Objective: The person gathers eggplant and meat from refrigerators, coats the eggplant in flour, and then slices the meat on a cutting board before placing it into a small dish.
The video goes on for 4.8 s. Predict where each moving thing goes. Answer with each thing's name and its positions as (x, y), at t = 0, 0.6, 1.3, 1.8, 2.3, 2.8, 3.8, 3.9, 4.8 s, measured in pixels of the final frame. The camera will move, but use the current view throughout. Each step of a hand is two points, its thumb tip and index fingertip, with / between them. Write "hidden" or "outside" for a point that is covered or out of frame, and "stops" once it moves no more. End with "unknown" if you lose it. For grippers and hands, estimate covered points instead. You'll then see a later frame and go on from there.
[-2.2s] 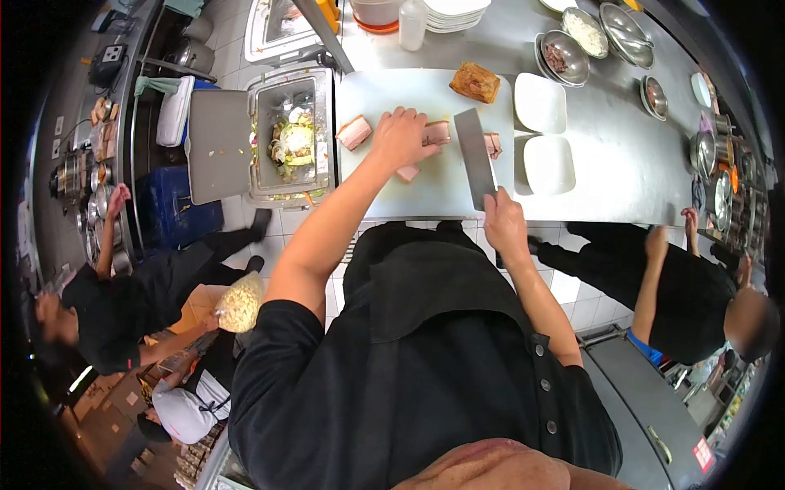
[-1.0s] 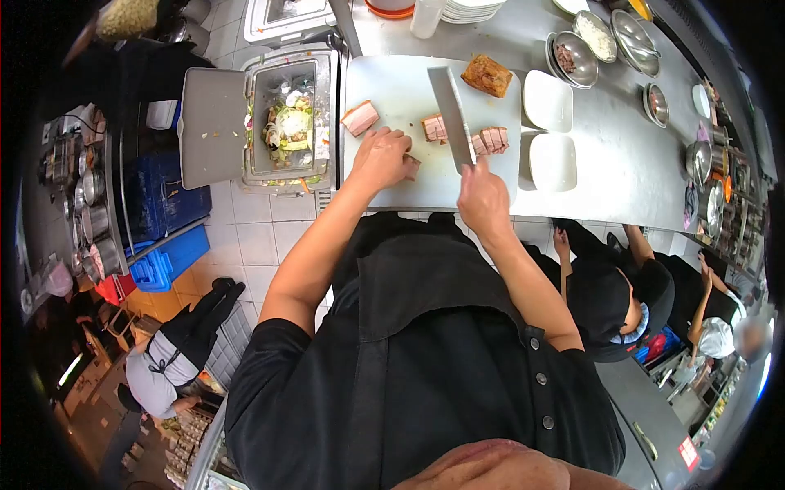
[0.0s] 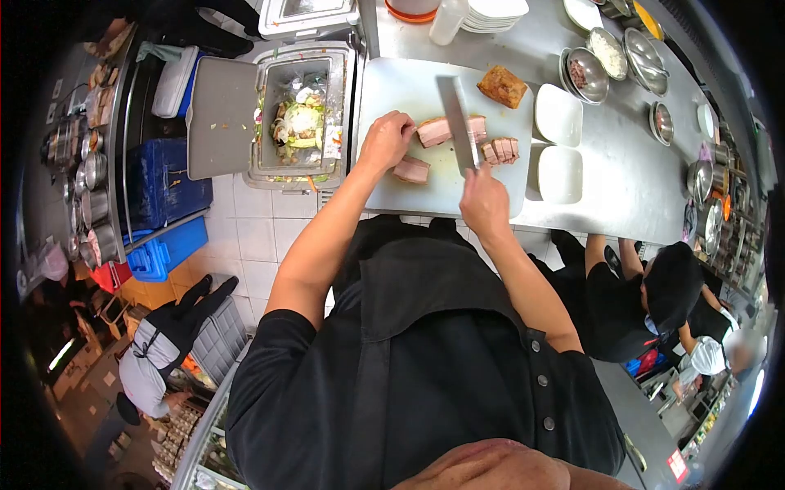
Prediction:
steel cleaver: (459, 122) (441, 125) (434, 131) (403, 122) (387, 110) (385, 113) (347, 100) stops
roast pork strip: (473, 127) (473, 127) (473, 127) (473, 127) (473, 127) (473, 127) (468, 125) (473, 122) (504, 146)
roast pork strip: (434, 132) (434, 132) (434, 132) (434, 132) (434, 132) (434, 132) (463, 122) (466, 121) (435, 131)
roast pork strip: (411, 170) (411, 170) (394, 145) (397, 148) (397, 148) (397, 148) (397, 148) (397, 148) (399, 163)
left hand: (411, 126)/(410, 123) (407, 127)/(407, 125) (382, 137)/(375, 132) (377, 142)/(375, 142) (374, 146)/(372, 145) (331, 148)/(330, 148) (460, 135)/(461, 111) (470, 134)/(468, 111) (394, 175)/(389, 144)
right hand: (469, 169)/(477, 171) (460, 170)/(470, 173) (449, 169)/(459, 170) (420, 155)/(431, 153) (403, 154)/(414, 153) (393, 145)/(403, 147) (475, 131)/(474, 116) (482, 131)/(481, 114) (415, 161)/(422, 154)

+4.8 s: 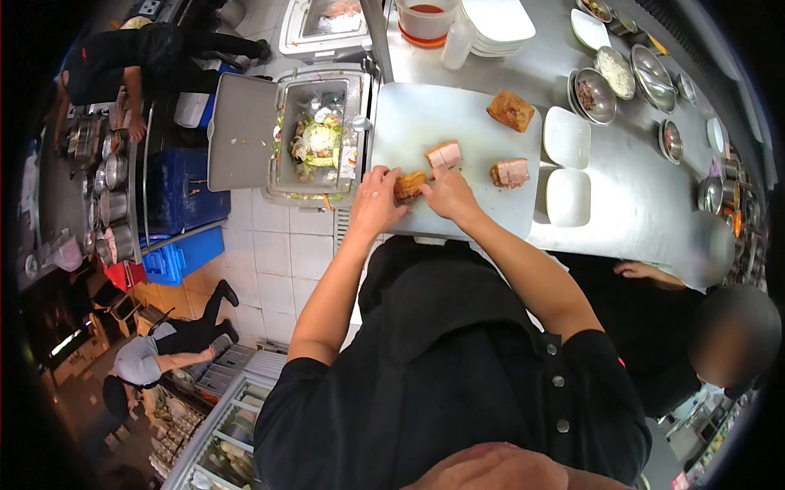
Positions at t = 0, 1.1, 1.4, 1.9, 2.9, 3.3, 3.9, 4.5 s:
steel cleaver: (362, 124) (362, 124) (362, 124) (362, 124) (362, 124) (363, 124) (365, 124) (484, 149)
golden roast pork block: (510, 110) (510, 110) (510, 110) (510, 110) (510, 110) (499, 117) (487, 179) (475, 174)
roast pork strip: (410, 186) (529, 170) (555, 182) (621, 216) (693, 232) (693, 232) hidden hidden
left hand: (404, 198)/(400, 168) (509, 177)/(505, 147) (525, 176)/(516, 163) (568, 216)/(588, 190) (490, 190)/(484, 159) (403, 182)/(391, 156) (370, 129)/(362, 113) (485, 233)/(511, 220)
right hand: (425, 184)/(432, 178) (530, 161)/(527, 150) (547, 177)/(538, 164) (595, 221)/(602, 198) (611, 172)/(617, 167) (507, 115)/(511, 100) (491, 189)/(500, 169) (490, 175)/(482, 175)

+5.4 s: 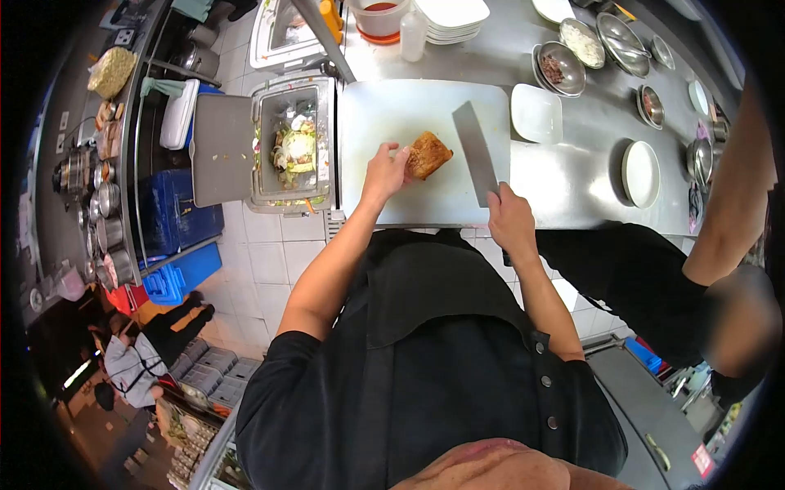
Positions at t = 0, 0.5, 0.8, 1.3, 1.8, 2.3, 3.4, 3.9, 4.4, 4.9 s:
steel cleaver: (475, 152) (435, 157) (411, 133) (415, 141) (417, 146) (426, 145) (413, 155) (410, 147) (469, 158) (459, 151)
left hand: (407, 146)/(399, 148) (414, 168)/(416, 162) (416, 165)/(419, 160) (415, 166)/(413, 162) (416, 167)/(415, 163) (407, 172)/(407, 168) (408, 171)/(406, 167) (409, 174)/(410, 167) (408, 201)/(409, 168) (413, 188)/(412, 163)
right hand: (493, 193)/(499, 195) (464, 192)/(475, 195) (447, 171)/(451, 165) (452, 181)/(455, 176) (448, 181)/(455, 181) (451, 178)/(462, 177) (445, 191)/(450, 188) (439, 176)/(448, 174) (488, 192)/(498, 195) (486, 182)/(496, 184)

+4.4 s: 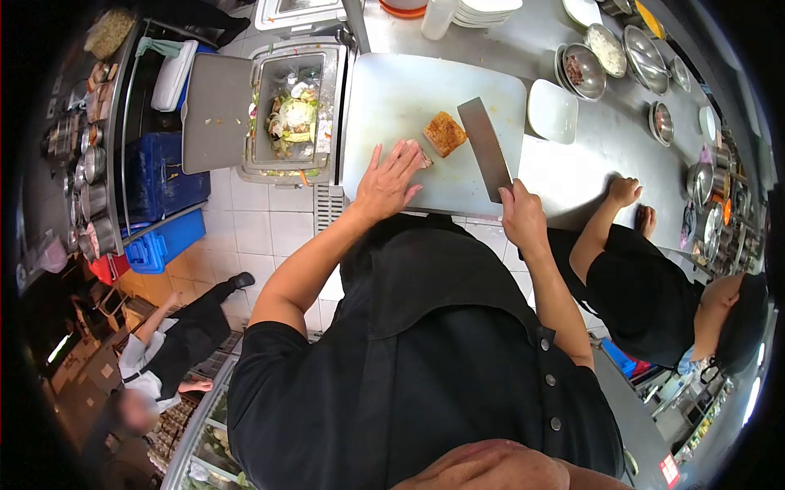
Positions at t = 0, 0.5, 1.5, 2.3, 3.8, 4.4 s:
steel cleaver: (486, 148) (478, 139) (467, 135) (490, 132) (522, 149) (514, 129)
left hand: (416, 184)/(421, 150) (425, 171)/(427, 145) (448, 140)/(447, 139) (457, 157)/(465, 130) (480, 143)/(473, 117) (476, 145)/(468, 125)
right hand: (502, 186)/(511, 190) (503, 176)/(512, 179) (495, 161)/(501, 158) (509, 166)/(517, 172) (530, 190)/(535, 195) (523, 179)/(528, 185)

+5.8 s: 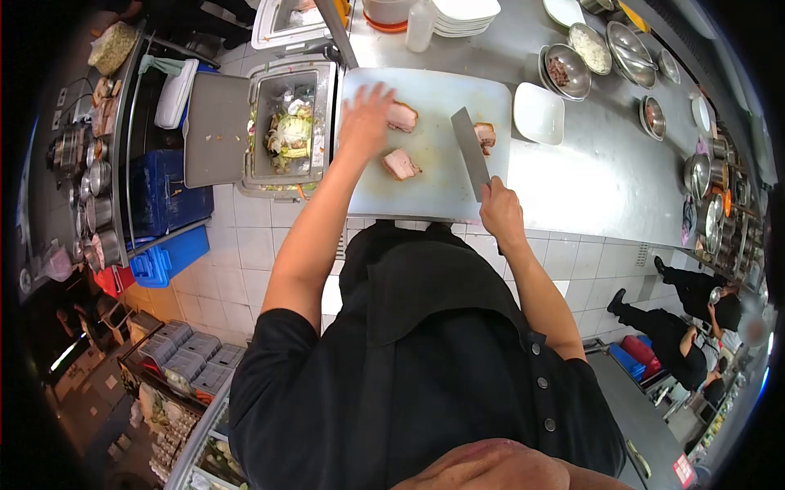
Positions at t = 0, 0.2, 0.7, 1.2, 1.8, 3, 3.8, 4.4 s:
steel cleaver: (471, 152) (469, 144) (453, 134) (449, 133) (438, 140) (496, 151) (500, 156) (507, 160)
roast pork strip: (400, 116) (436, 130) (438, 138) (434, 137) (434, 137) (442, 137) stops
roast pork strip: (400, 164) (400, 164) (400, 164) (406, 169) (390, 182) stops
left hand: (376, 110)/(386, 89) (422, 134)/(425, 117) (421, 127)/(419, 125) (404, 157)/(401, 156) (387, 130)/(390, 120) (441, 126)/(440, 119) (437, 117)/(437, 114) (426, 139)/(441, 114)
right hand: (486, 184)/(492, 189) (482, 178)/(488, 182) (469, 168)/(477, 171) (465, 172)/(474, 175) (455, 176)/(463, 180) (502, 188)/(508, 198) (506, 193)/(513, 203) (512, 198)/(518, 207)

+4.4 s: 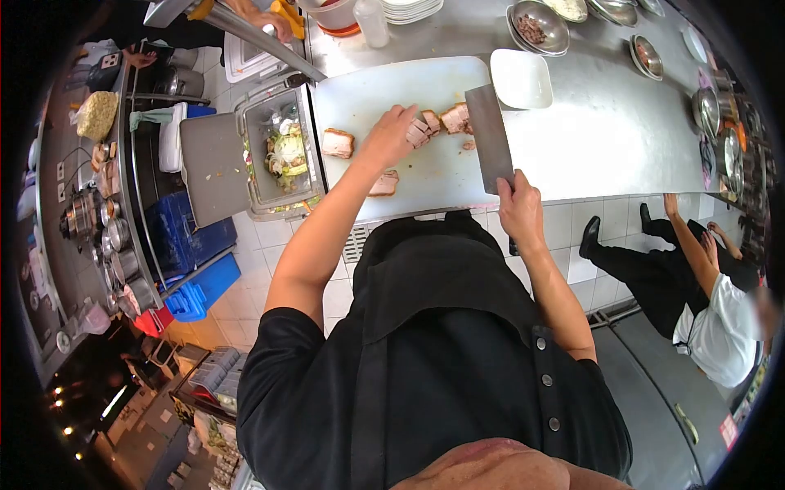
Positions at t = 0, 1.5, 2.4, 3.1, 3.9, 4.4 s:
steel cleaver: (488, 138) (413, 145) (393, 151) (394, 153) (362, 144) (358, 167)
roast pork strip: (383, 184) (398, 148) (397, 152) (389, 158) (372, 161) (372, 161)
roast pork strip: (339, 143) (339, 143) (339, 143) (339, 143) (362, 160) (358, 164)
left hand: (404, 135)/(413, 105) (388, 159)/(379, 140) (375, 148)/(374, 150) (378, 158)/(376, 153) (338, 164)/(333, 159) (337, 165)/(335, 164)
right hand: (502, 177)/(511, 185) (436, 179)/(446, 182) (420, 179)/(431, 179) (422, 185)/(434, 183) (386, 186)/(398, 184) (385, 189)/(396, 186)

